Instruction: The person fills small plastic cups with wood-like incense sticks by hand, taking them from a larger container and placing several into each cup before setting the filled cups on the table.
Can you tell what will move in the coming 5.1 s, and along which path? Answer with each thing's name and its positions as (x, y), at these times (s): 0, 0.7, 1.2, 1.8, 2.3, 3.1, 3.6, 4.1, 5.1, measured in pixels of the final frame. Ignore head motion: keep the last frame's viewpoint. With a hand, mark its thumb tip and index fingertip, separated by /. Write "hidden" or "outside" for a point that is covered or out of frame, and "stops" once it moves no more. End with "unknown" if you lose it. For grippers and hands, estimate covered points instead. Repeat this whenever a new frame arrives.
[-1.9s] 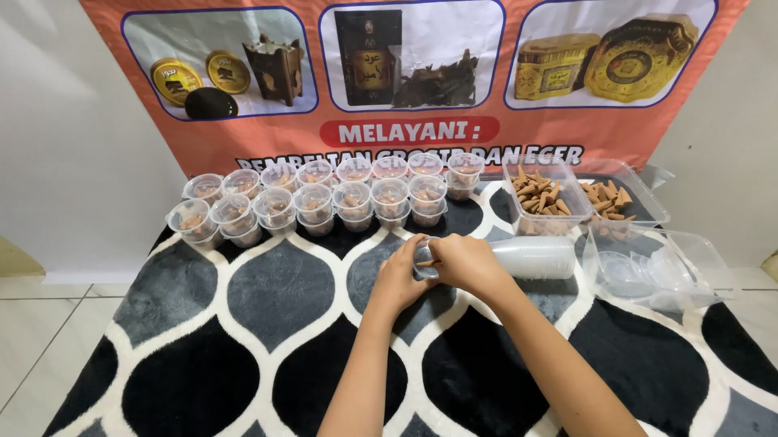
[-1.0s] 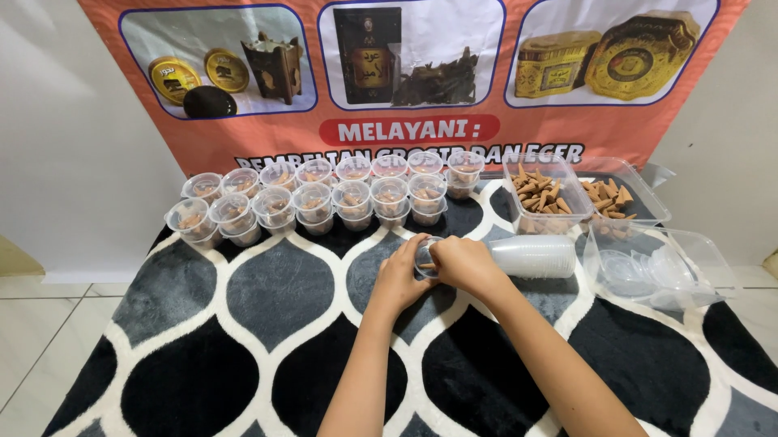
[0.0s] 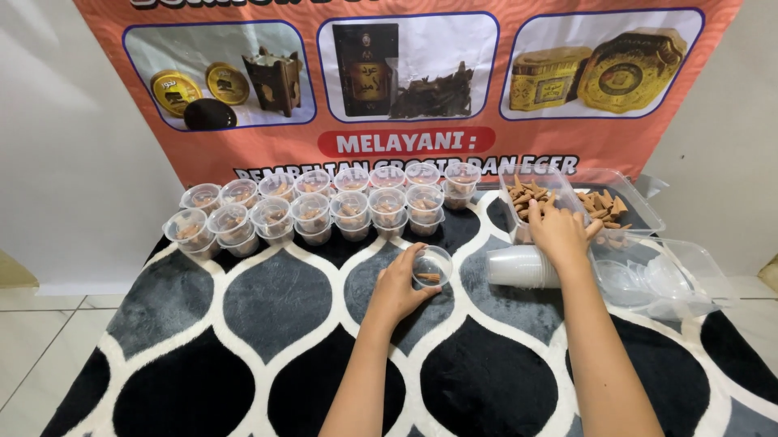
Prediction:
right hand: (530, 200)/(539, 215) (526, 205)/(535, 226) (527, 204)/(541, 226) (526, 206)/(532, 224) (511, 206)/(523, 229) (512, 211)/(519, 229) (509, 203)/(519, 227) (508, 205)/(519, 233) (506, 202)/(517, 233)

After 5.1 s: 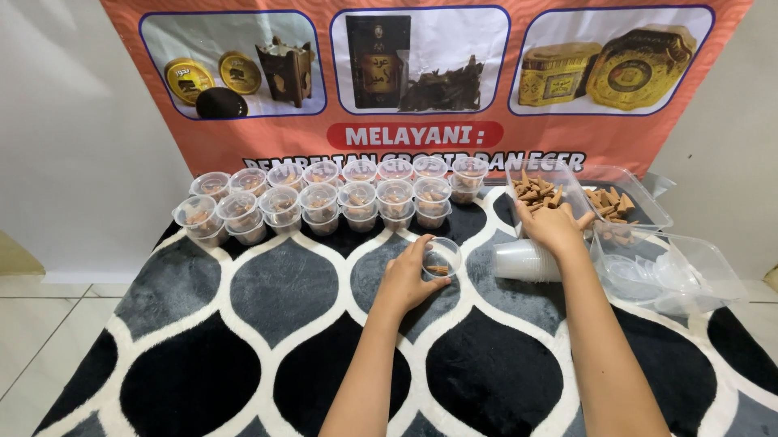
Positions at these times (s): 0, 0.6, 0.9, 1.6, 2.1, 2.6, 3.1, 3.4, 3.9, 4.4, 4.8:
brown incense cone: hidden hidden (504, 193) (440, 260) stops
right hand: (512, 198)/(523, 230) (516, 198)/(527, 213) (501, 205)/(500, 202) (448, 262)/(445, 267) (442, 270)/(437, 264) (447, 270)/(436, 259) (483, 215)/(477, 214) (534, 200)/(547, 209) (529, 194)/(543, 228) (535, 203)/(548, 226) (531, 197)/(542, 218)

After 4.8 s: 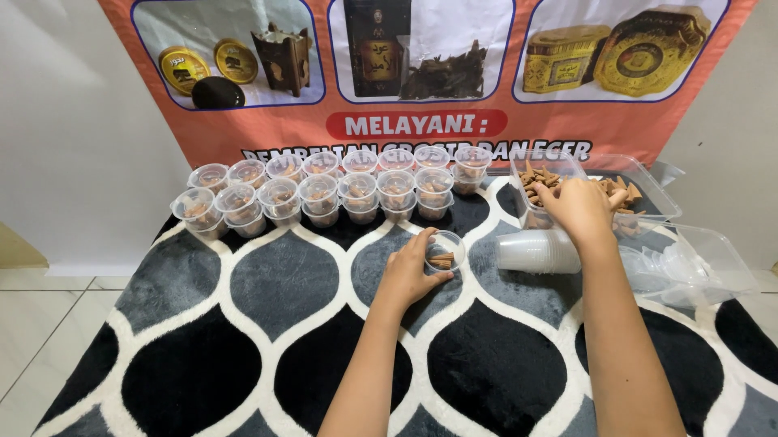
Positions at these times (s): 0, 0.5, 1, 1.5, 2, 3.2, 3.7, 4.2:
brown incense cone: hidden (486, 203) (450, 231) (441, 248) stops
right hand: (536, 187)/(548, 209) (486, 204)/(500, 204) (456, 249)/(448, 234) (447, 250)/(425, 219) (442, 251)/(436, 247) (534, 178)/(555, 213) stops

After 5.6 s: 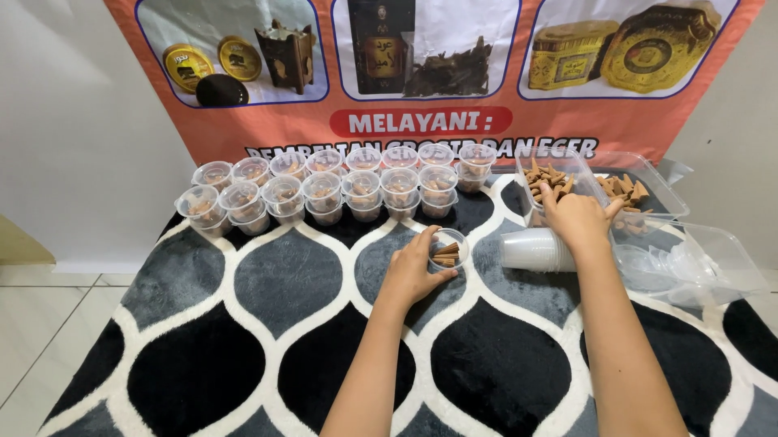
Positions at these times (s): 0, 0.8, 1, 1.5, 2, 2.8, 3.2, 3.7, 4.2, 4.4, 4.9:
brown incense cone: hidden hidden hidden hidden hidden (462, 235) (454, 243) (443, 249) stops
right hand: (540, 183)/(557, 215) (542, 182)/(563, 210) (543, 184)/(563, 211) (535, 193)/(560, 208) (566, 192)/(564, 193) (454, 242)/(461, 246) (453, 251)/(460, 256) (449, 253)/(445, 252) (449, 253)/(428, 236) (449, 256)/(433, 246) (446, 255)/(439, 252)

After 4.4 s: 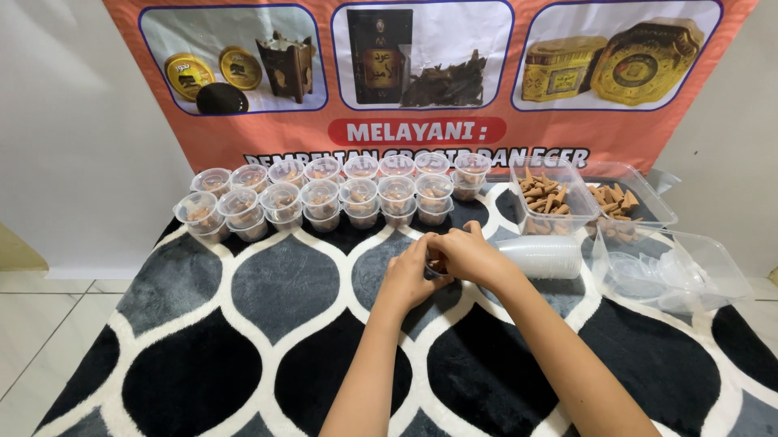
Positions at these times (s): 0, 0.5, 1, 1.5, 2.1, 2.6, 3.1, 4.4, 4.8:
brown incense cone: hidden hidden hidden hidden hidden hidden hidden (461, 243) (443, 256)
right hand: (445, 263)/(429, 254) (442, 263)/(435, 259) (511, 192)/(521, 194) (530, 187)/(546, 204) (531, 193)/(547, 216) (532, 197)/(549, 216) (529, 199)/(543, 222) (464, 248)/(462, 249) (443, 262)/(443, 263)

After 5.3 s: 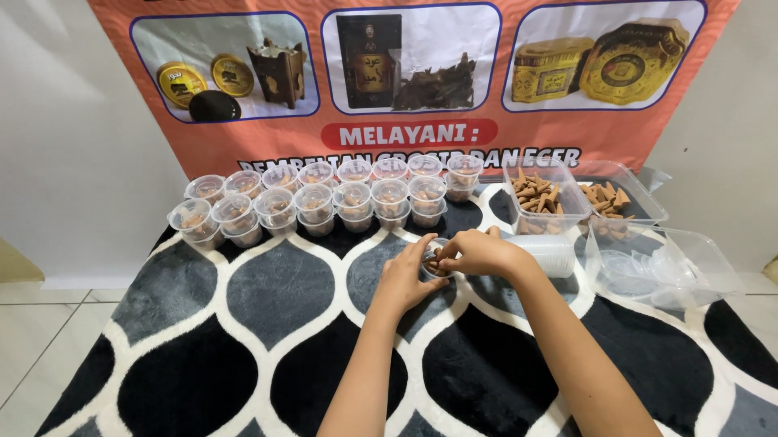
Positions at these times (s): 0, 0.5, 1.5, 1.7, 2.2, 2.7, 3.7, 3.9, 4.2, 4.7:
clear round plastic lid: hidden hidden hidden (613, 256) (624, 230) (467, 233) (438, 254) (438, 256) (433, 253) (433, 246)
left hand: (448, 283)/(436, 234) (448, 285)/(435, 235) (447, 281)/(434, 235) (447, 281)/(435, 235) (447, 282)/(435, 236) (449, 284)/(435, 235) (450, 282)/(428, 239) (448, 282)/(429, 240) (446, 277)/(427, 233) (417, 229)/(419, 231)
right hand: (436, 263)/(438, 265) (524, 208)/(526, 210) (631, 253)/(617, 251) (619, 238)/(622, 233) (628, 225)/(624, 216) (477, 239)/(470, 238) (442, 238)/(441, 232) (430, 229)/(440, 228) (424, 225)/(430, 242) (434, 219)/(437, 237)

